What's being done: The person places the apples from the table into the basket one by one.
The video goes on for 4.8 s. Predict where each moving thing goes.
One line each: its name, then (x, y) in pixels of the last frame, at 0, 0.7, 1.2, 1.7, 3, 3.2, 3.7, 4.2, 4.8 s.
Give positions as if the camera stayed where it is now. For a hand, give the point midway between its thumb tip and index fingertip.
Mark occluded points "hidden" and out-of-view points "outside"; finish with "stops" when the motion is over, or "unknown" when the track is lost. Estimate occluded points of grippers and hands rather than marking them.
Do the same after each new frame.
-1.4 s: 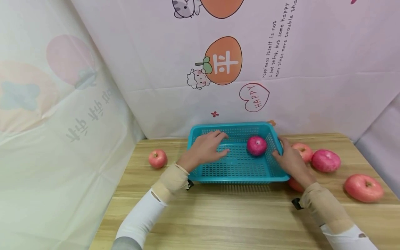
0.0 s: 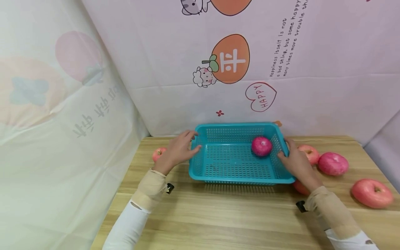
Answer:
left hand: (204, 141) (185, 142) (178, 144) (174, 146) (173, 152) stops

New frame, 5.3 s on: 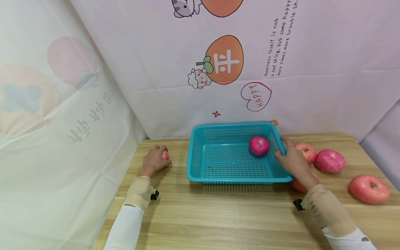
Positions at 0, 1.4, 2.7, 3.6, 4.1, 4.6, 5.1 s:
pink-red apple: (162, 156) (165, 149) (177, 146) (182, 146) (185, 145) (189, 144) (193, 143)
left hand: (172, 156) (176, 150) (188, 147) (192, 147) (196, 146) (200, 145) (203, 144)

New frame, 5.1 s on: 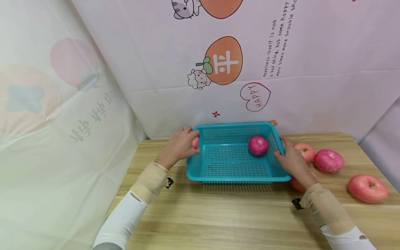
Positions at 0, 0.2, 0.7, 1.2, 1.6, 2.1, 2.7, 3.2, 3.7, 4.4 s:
pink-red apple: (193, 142) (193, 142) (198, 142) (204, 140) (207, 141) (212, 140) (217, 139) (221, 139) (225, 139) (233, 140)
left hand: (203, 144) (205, 144) (209, 143) (215, 143) (218, 143) (222, 142) (228, 141) (232, 142) (236, 142) (243, 143)

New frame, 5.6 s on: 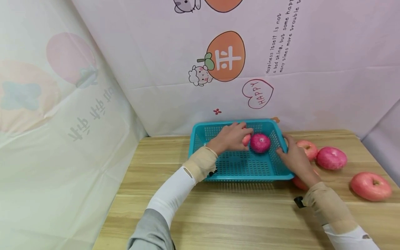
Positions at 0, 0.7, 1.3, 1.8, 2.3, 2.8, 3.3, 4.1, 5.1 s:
pink-red apple: (244, 139) (251, 141) (258, 144) (262, 147) (262, 150) (263, 153) (265, 155) (264, 162) (264, 164)
left hand: (254, 142) (261, 143) (268, 148) (271, 152) (272, 155) (274, 157) (275, 160) (274, 166) (275, 168)

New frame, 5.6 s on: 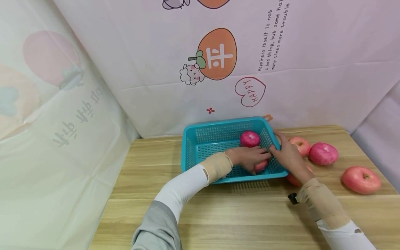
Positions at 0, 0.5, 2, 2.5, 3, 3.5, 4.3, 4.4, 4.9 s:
left hand: (269, 166) (270, 166) (250, 148) (235, 141) (220, 135) (207, 133) (188, 133) (188, 133) (188, 138)

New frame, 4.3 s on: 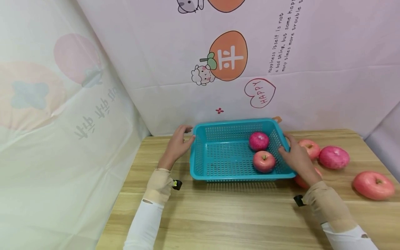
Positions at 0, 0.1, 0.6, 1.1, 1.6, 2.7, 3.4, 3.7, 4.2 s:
left hand: (198, 132) (197, 132) (197, 137) (199, 140) (199, 141) (199, 148) stops
right hand: (287, 139) (287, 139) (287, 138) (287, 139) (286, 139) (286, 139) (287, 139) (296, 137) (308, 144)

